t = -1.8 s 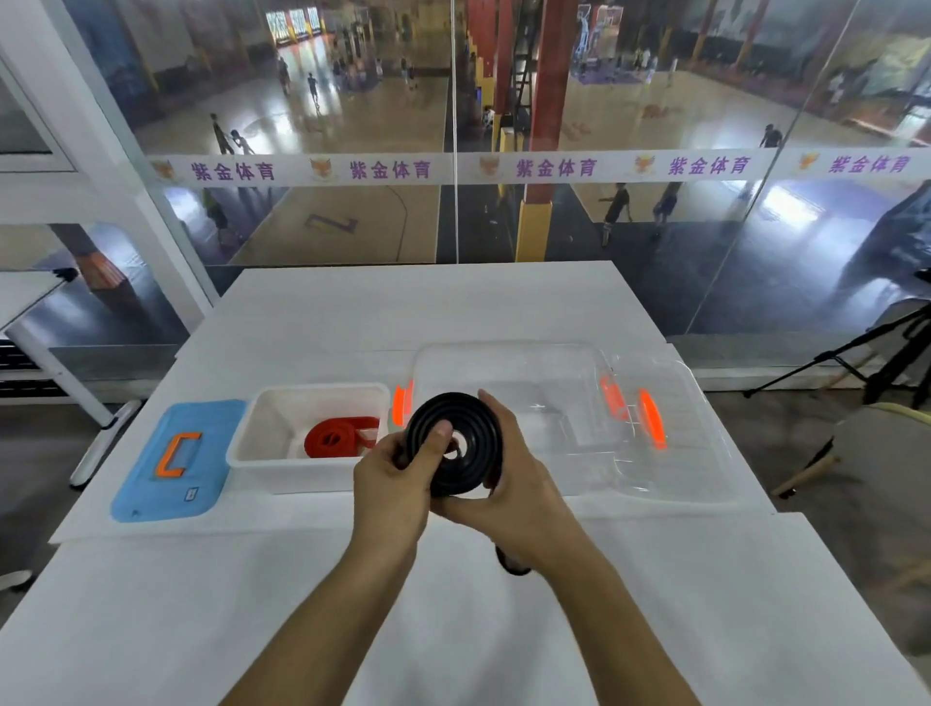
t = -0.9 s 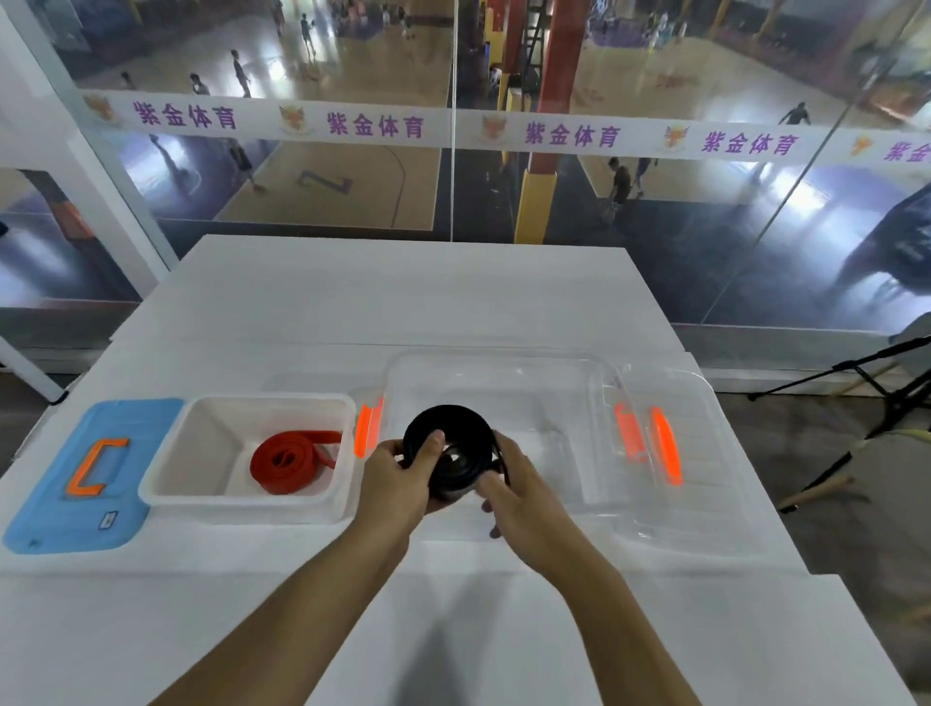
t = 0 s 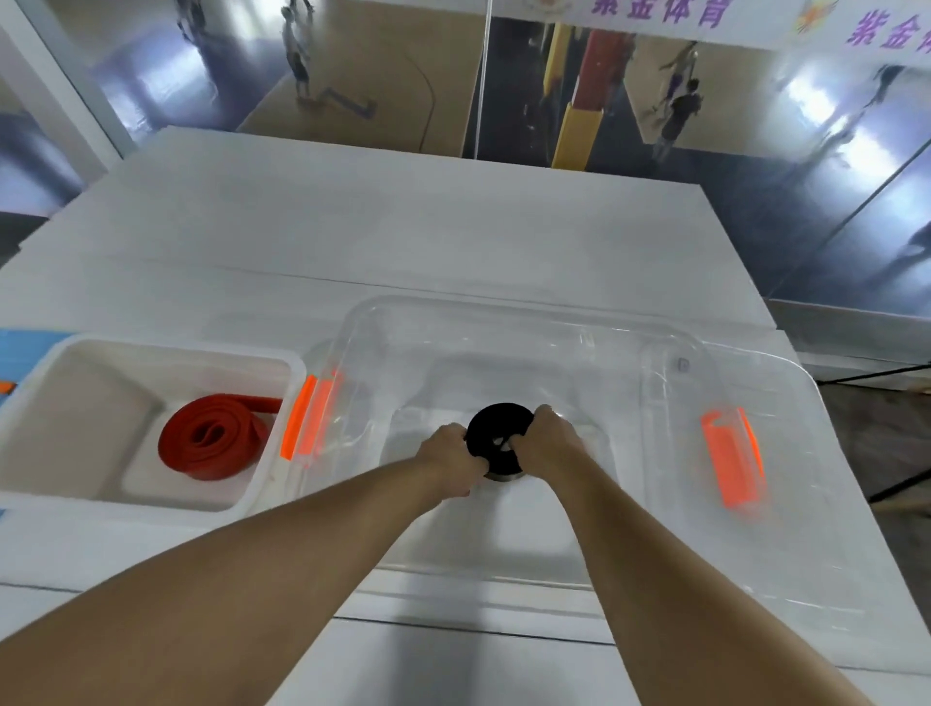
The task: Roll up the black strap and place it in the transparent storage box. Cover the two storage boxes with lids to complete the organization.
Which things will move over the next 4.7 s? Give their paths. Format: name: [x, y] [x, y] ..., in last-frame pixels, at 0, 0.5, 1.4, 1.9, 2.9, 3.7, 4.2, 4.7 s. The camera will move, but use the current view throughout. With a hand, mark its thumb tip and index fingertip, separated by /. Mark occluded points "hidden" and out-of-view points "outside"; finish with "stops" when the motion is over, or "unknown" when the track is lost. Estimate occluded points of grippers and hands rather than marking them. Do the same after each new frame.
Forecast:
blue lid with orange handle: [20, 364] [20, 364] [20, 364] [20, 364] [24, 425] outside outside outside
left hand: [482, 466]/[477, 451] [478, 468]/[476, 458] outside/[252, 648] outside outside outside outside outside
right hand: [520, 442]/[534, 428] [526, 442]/[542, 422] [413, 583]/[408, 523] outside outside outside/[30, 571] outside outside

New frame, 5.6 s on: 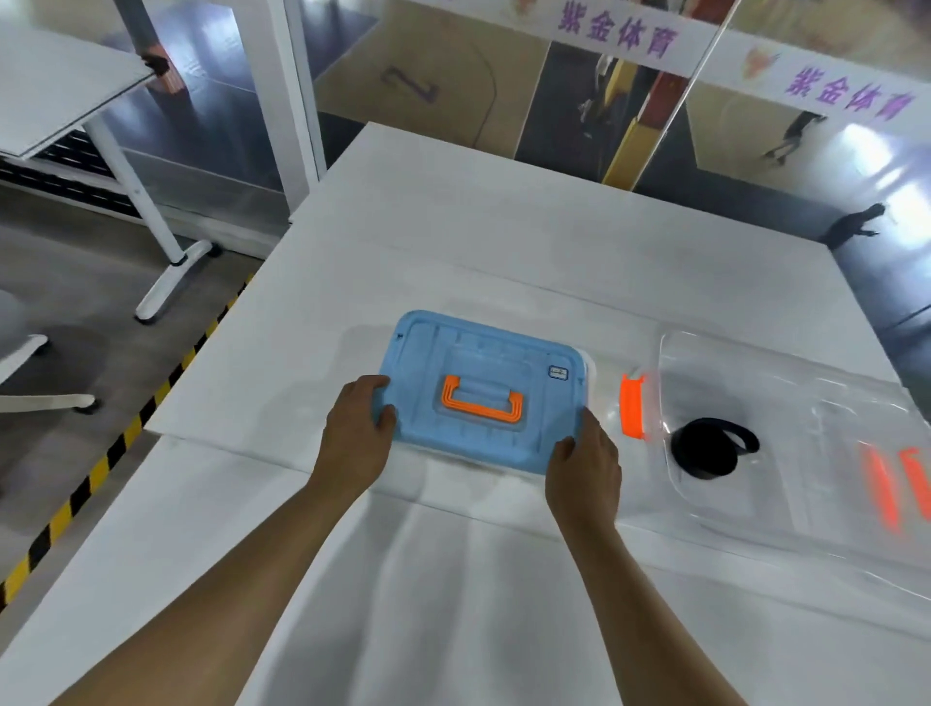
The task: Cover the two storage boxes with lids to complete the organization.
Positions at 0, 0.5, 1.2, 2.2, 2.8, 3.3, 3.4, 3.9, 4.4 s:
transparent lid with orange handle: [905, 483] [905, 483] [905, 483] [905, 483] [905, 483] [913, 520] [917, 526] outside outside
left hand: [387, 405]/[385, 380] [408, 402]/[404, 381] [439, 458]/[439, 435] [796, 704]/[804, 679] [859, 615]/[890, 587] [857, 597]/[883, 578] [854, 611]/[884, 595] outside outside
right hand: [573, 442]/[584, 413] [580, 440]/[597, 403] [567, 463]/[578, 428] outside/[877, 676] outside outside outside outside outside

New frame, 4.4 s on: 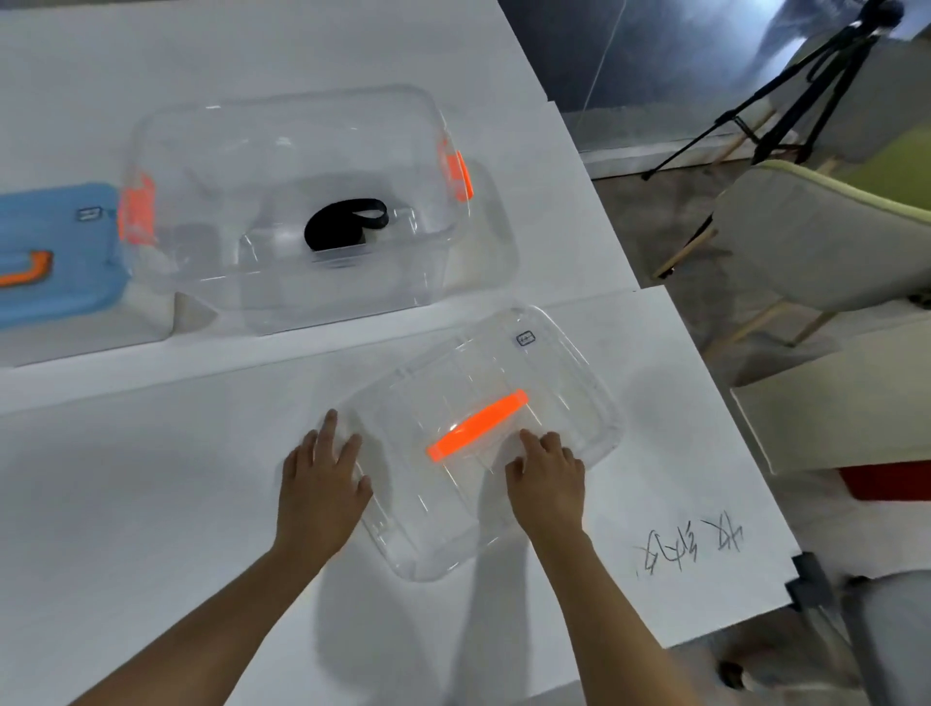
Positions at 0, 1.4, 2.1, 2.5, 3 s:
transparent lid with orange handle: [477, 437] [415, 351] [320, 193] stops
left hand: [359, 489]/[349, 447] [219, 399]/[186, 351] [123, 212]/[99, 179] [131, 209]/[112, 186] [123, 206]/[105, 205]
right hand: [522, 474]/[520, 451] [559, 345]/[574, 329] [449, 170]/[463, 160] [446, 170]/[453, 166] [437, 165]/[458, 184]

